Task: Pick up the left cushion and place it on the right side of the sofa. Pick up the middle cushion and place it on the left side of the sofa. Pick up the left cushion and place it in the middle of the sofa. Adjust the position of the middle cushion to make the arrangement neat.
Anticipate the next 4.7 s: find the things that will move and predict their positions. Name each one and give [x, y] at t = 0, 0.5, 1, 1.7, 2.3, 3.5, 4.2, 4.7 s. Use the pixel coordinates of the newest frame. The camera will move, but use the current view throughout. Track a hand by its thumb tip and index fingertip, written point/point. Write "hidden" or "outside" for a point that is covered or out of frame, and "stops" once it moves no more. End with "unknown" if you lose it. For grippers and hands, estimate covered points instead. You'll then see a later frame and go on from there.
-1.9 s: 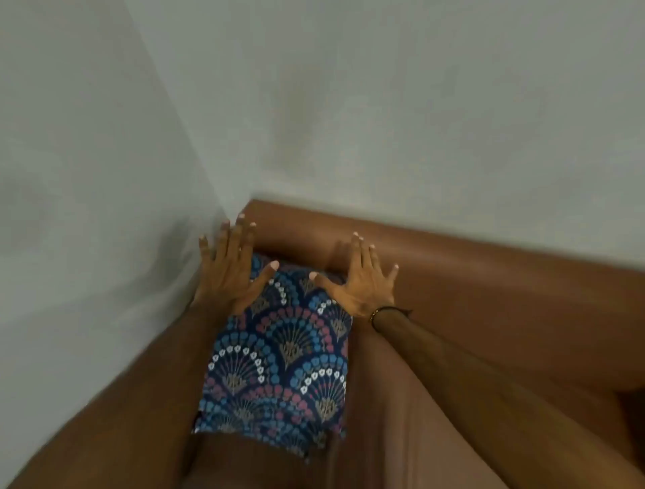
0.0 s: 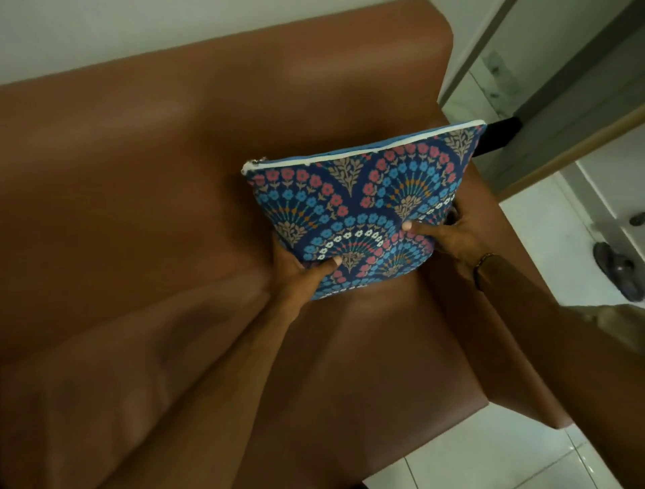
blue fan-patterned cushion: hidden outside outside [12, 355] [170, 287] stops

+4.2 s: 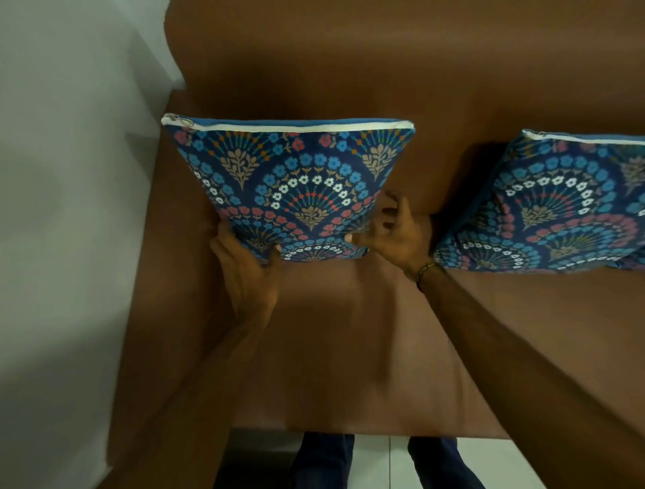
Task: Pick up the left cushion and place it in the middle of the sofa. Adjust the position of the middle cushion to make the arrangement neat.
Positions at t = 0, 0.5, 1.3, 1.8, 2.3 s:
blue fan-patterned cushion: [554, 207] [554, 207] [513, 200] [459, 204] [459, 204]
left hand: [285, 251]/[237, 223] [513, 270]/[468, 209] [548, 244]/[495, 218] outside outside
right hand: [351, 238]/[387, 195] [603, 265]/outside [620, 243]/outside outside outside

